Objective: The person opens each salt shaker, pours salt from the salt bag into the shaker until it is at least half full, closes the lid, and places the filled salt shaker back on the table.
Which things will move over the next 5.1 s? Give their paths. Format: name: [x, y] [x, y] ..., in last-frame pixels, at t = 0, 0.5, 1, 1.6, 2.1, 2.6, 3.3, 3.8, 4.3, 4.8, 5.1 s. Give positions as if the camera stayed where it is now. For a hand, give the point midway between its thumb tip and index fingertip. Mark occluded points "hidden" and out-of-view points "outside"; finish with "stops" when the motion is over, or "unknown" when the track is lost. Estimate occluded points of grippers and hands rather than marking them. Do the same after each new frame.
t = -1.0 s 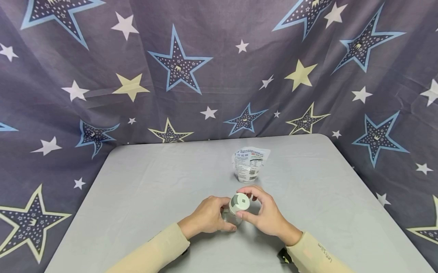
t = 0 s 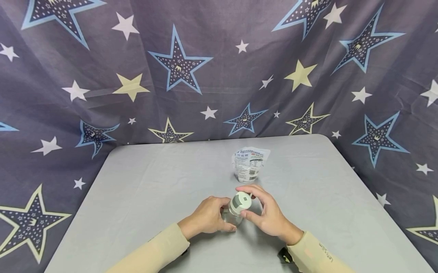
pale green shaker lid: [241, 202] [244, 200] [247, 200] [251, 201] [255, 205] [259, 207] [263, 213] [263, 223] [265, 230] [267, 232] [267, 233]
left hand: [231, 219] [230, 218] [229, 219] [228, 220] [228, 218] [218, 212] [210, 200] [205, 196] stops
right hand: [233, 199] [236, 197] [238, 197] [243, 199] [246, 203] [251, 206] [254, 214] [255, 225] [257, 232] [260, 235] [260, 235]

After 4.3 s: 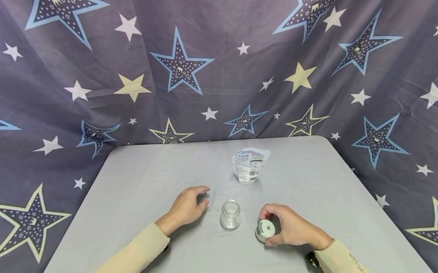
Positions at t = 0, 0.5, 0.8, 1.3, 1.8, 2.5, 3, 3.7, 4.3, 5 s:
right hand: [258, 233] [260, 235] [260, 236] [258, 222] [258, 212] [259, 199] [260, 193] [259, 186] [256, 180] [255, 176]

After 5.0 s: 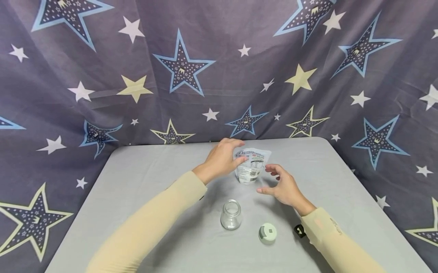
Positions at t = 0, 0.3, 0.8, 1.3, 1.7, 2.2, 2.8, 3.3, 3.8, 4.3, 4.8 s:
white printed salt bag: [250, 165] [250, 165] [251, 166] [252, 166] [252, 168] [253, 170] [254, 171] [254, 172] [256, 174] [258, 179] [257, 184]
left hand: [241, 150] [242, 150] [243, 151] [245, 151] [245, 155] [244, 155] [243, 154] [238, 157] [234, 163] [232, 169] [228, 176]
right hand: [255, 177] [253, 176] [250, 175] [247, 174] [245, 177] [247, 176] [249, 177] [254, 182] [260, 184] [263, 188] [266, 193]

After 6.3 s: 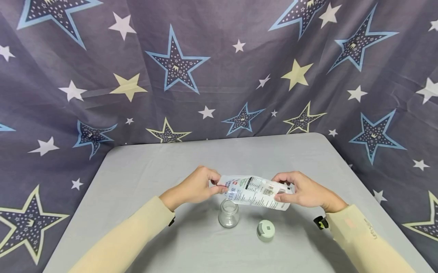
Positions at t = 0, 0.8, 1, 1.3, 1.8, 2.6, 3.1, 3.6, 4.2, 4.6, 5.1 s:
right hand: [267, 194] [266, 192] [265, 192] [264, 192] [264, 189] [261, 185] [260, 185] [259, 184] [261, 186] [259, 186] [257, 184]

